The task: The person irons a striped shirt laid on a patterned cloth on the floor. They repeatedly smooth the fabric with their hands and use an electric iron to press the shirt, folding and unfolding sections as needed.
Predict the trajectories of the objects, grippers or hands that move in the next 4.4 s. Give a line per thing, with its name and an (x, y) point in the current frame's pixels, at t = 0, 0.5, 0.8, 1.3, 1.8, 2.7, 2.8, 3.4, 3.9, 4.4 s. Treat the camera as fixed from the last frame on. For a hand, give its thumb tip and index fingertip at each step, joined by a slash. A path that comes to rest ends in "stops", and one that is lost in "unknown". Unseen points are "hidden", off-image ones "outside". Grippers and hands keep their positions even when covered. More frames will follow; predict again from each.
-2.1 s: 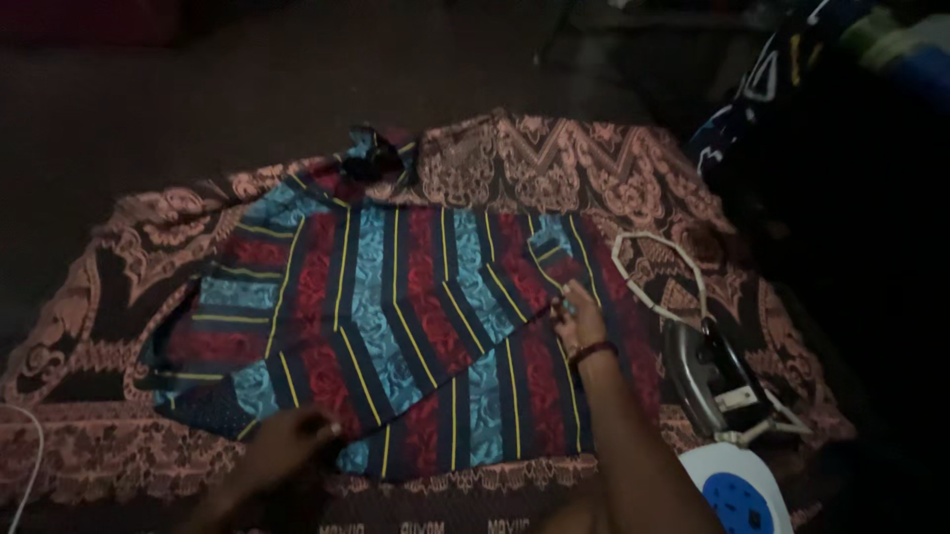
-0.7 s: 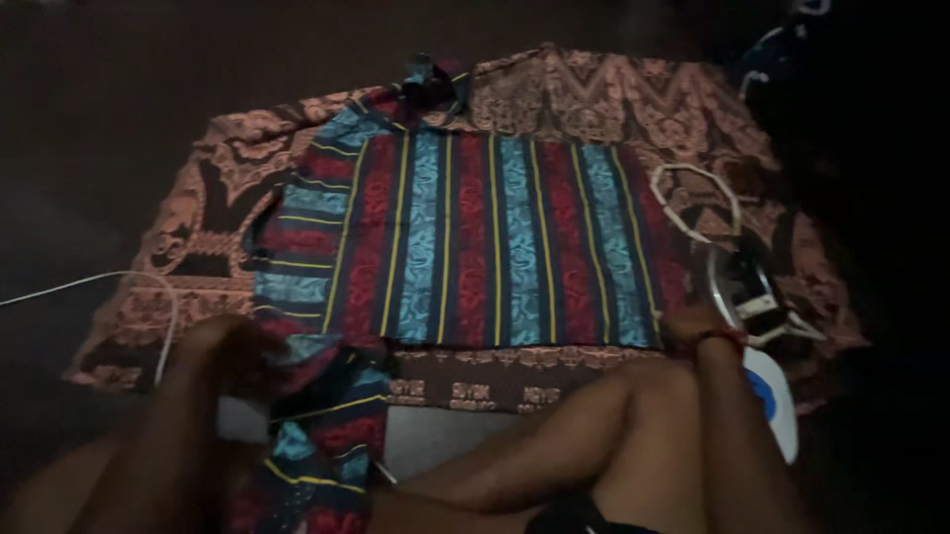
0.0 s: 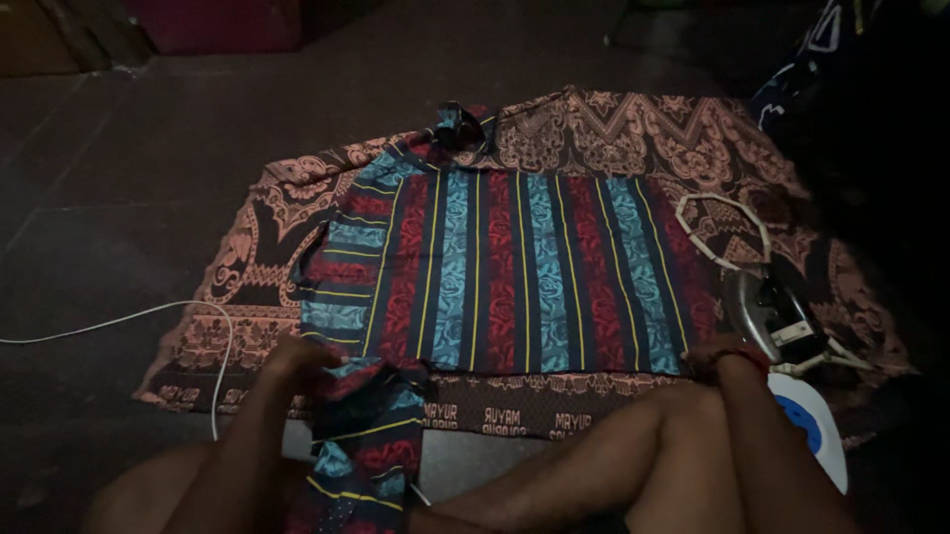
left hand: (337, 361)/(333, 359) (339, 365)/(333, 388) (330, 359)/(337, 370) (331, 367)/(335, 380) (349, 373)/(354, 390) (301, 296)/(281, 290) (313, 303)/(295, 302) (341, 318)/(319, 331) (337, 308)/(338, 319) (325, 317)/(302, 316)
right hand: (686, 352)/(709, 364) (695, 353)/(714, 364) (699, 355)/(715, 366) (705, 354)/(716, 364) (643, 348)/(637, 321) (667, 330)/(684, 324) (673, 329)/(704, 317) (680, 335)/(701, 335) (684, 346)/(696, 342) (696, 312)/(715, 299)

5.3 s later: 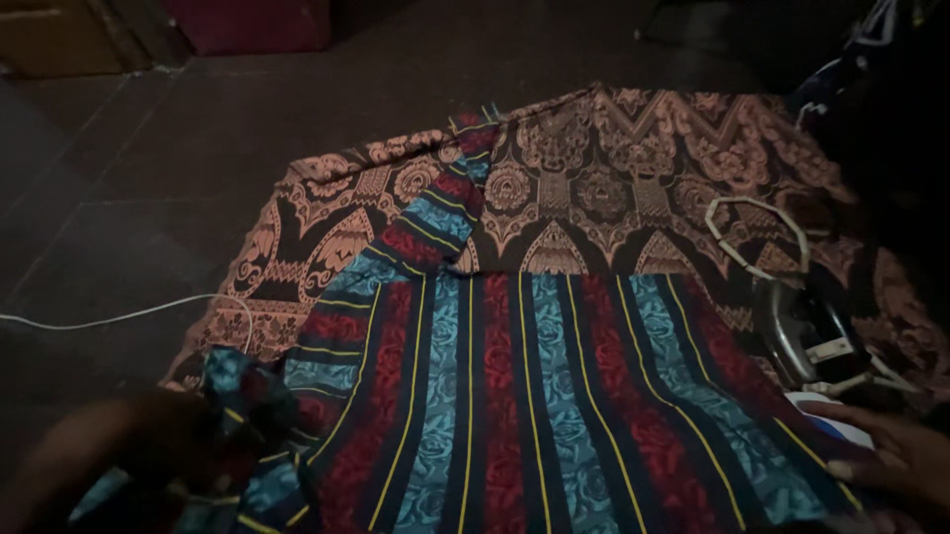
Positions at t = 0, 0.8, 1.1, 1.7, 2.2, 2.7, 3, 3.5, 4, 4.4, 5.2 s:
striped shirt: (502, 398) (489, 357) (489, 357) (489, 357) (489, 357) (499, 344) (486, 370) stops
electric iron: (810, 326) (790, 315) (806, 311) (621, 266) (532, 282) (536, 276) (542, 275) (653, 289) (641, 276) (640, 306) (653, 290)
left hand: (186, 404)/(176, 376) (408, 284)/(388, 250) (413, 286)/(389, 251) (413, 289)/(387, 258) (412, 286)/(388, 257) (463, 255)/(463, 236) (434, 249)/(425, 233) (467, 331)/(470, 284) (419, 361)/(393, 305) (420, 347)/(388, 301) (423, 350)/(395, 296)
right hand: (821, 457)/(816, 414) (798, 313)/(836, 309) (814, 304)/(840, 288) (611, 246)/(635, 233) (524, 270)/(535, 261) (531, 264)/(543, 253) (539, 256)/(552, 246) (654, 266)/(670, 253) (641, 253)/(662, 251) (629, 284)/(649, 275) (637, 263)/(663, 261)

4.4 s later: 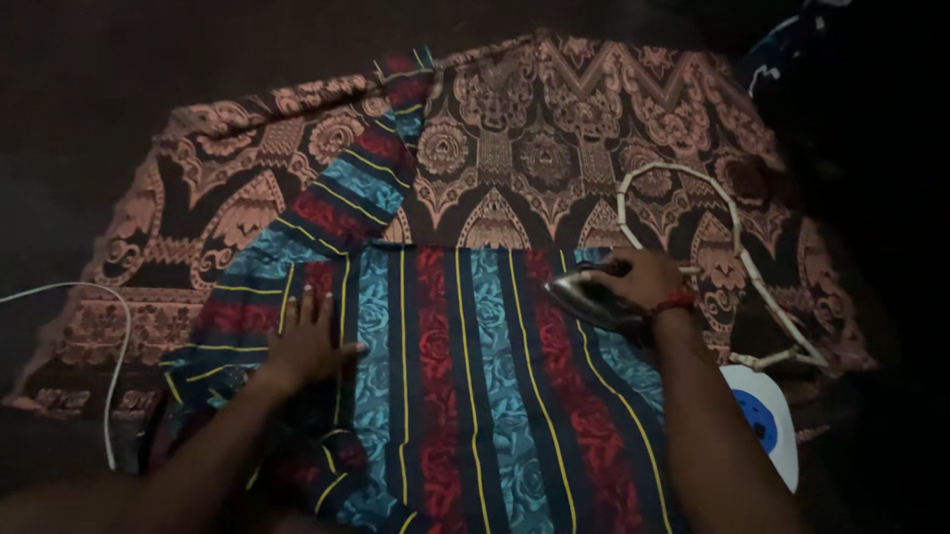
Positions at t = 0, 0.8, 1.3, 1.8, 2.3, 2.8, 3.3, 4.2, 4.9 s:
striped shirt: (436, 371) (436, 371) (436, 371) (436, 371) (436, 371) (436, 371) (463, 382) (459, 374) (430, 350)
electric iron: (598, 297) (611, 279) (596, 318) (564, 307) (527, 293) (468, 304) (430, 295) (329, 292) (259, 312)
left hand: (365, 346)/(324, 293) (368, 348)/(332, 287) (363, 348)/(330, 285) (359, 350)/(324, 288) (373, 352)/(337, 291) (364, 356)/(333, 290) (273, 296)/(256, 262) (264, 267)/(272, 251) (221, 310)/(223, 305)
right hand: (590, 276)/(608, 263) (598, 252)/(621, 248) (588, 310)/(594, 296) (549, 295)/(562, 286) (509, 266)/(532, 265) (444, 277)/(477, 282) (408, 270)/(434, 265) (302, 274)/(335, 260) (234, 305)/(268, 282)

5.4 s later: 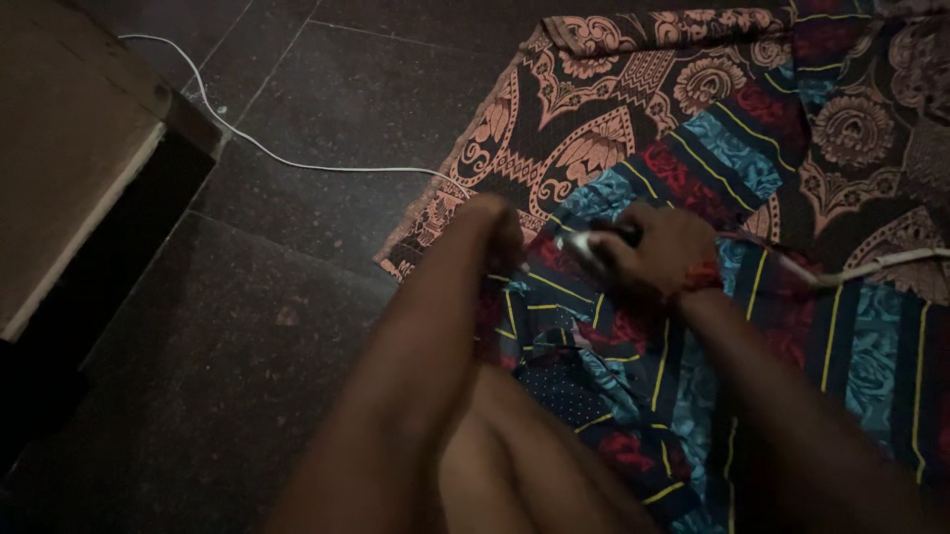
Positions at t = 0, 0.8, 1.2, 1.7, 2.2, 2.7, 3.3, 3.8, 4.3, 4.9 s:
striped shirt: (779, 393) (769, 403) (766, 398) (761, 401) (779, 417) (788, 397) (781, 431) (838, 407) stops
electric iron: (612, 260) (604, 265) (631, 236) (632, 307) (640, 306) (626, 272) (847, 308) (942, 355) outside outside
left hand: (502, 256)/(500, 252) (489, 255)/(485, 254) (490, 255)/(486, 255) (491, 251)/(485, 253) (502, 245)/(495, 250) (509, 238)/(501, 245) (503, 224)/(491, 230) (727, 306)/(742, 246) (726, 299)/(744, 243) (731, 293)/(753, 237)
right hand: (592, 236)/(622, 224) (578, 238)/(614, 237) (605, 212)/(636, 213) (601, 302)/(607, 276) (610, 286)/(629, 272) (597, 255)/(624, 246) (816, 259)/(840, 259) (855, 306)/(870, 294) outside outside

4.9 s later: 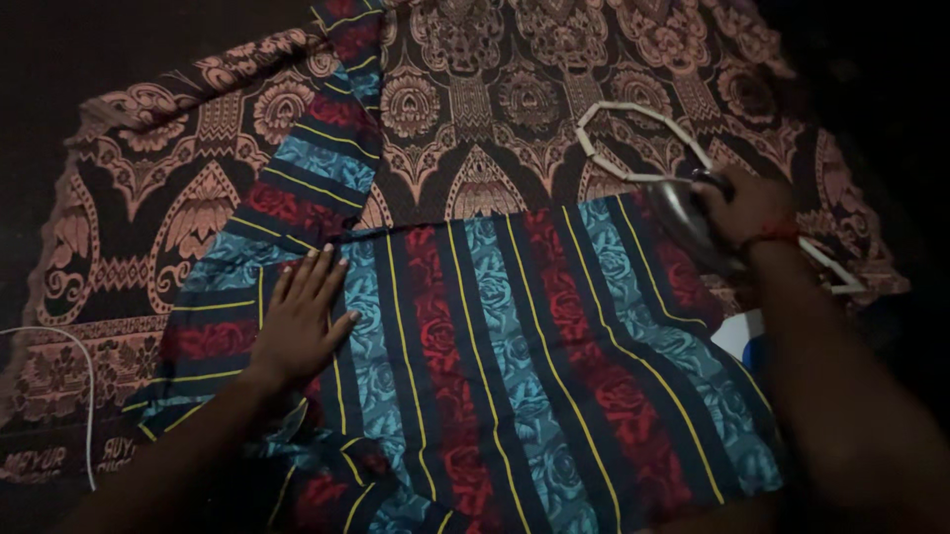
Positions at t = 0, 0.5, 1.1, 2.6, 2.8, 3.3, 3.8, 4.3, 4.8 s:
striped shirt: (442, 356) (442, 356) (424, 346) (427, 409) (467, 403) (488, 421) (483, 411) (463, 390) (454, 394)
electric iron: (698, 218) (721, 193) (730, 218) stops
left hand: (355, 315)/(342, 259) (358, 301)/(346, 258) (322, 277)/(303, 241) (381, 274)/(372, 276) (376, 276)/(392, 278) (340, 244)/(388, 229) (361, 253)/(396, 247) (255, 277)/(296, 256) (194, 273)/(229, 286)
right hand: (695, 188)/(714, 178) (677, 191)/(709, 162) (363, 196)/(375, 176) (432, 137)/(414, 135) (507, 291)/(501, 302) (363, 373)/(373, 340) (568, 391)/(545, 336) (607, 339)/(610, 306) (614, 318)/(632, 307)

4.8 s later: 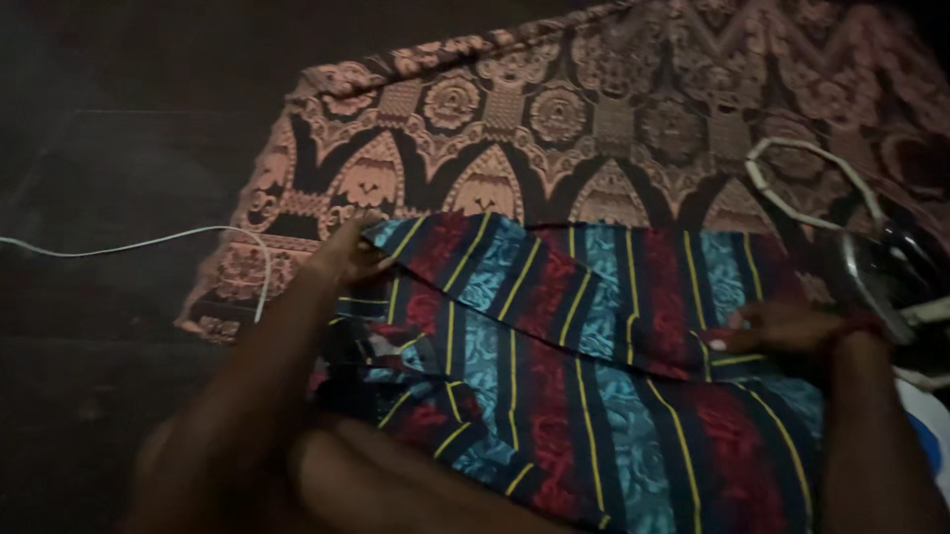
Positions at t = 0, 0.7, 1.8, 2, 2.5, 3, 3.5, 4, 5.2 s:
striped shirt: (546, 363) (542, 352) (537, 376) (548, 369) (545, 371) (558, 377) (538, 340) (529, 341) (538, 364)
electric iron: (888, 282) (888, 282) (888, 282) (888, 282) (888, 282) (877, 271) (866, 258) (846, 262) (517, 277)
left hand: (359, 209)/(377, 228) (474, 251)/(486, 210) (508, 222)/(503, 207) (514, 227)/(502, 211) (487, 207)/(492, 192) (405, 272)/(403, 255) (353, 246)/(357, 237) (390, 243)/(402, 223) (426, 274)/(429, 236)
right hand: (716, 344)/(738, 340) (732, 296)/(760, 324) (788, 274)/(763, 256) (762, 280)/(762, 255) (782, 277)/(777, 258) (782, 243)/(808, 214) (847, 239)/(907, 238) (869, 258)/(896, 240) (611, 235)/(605, 216)

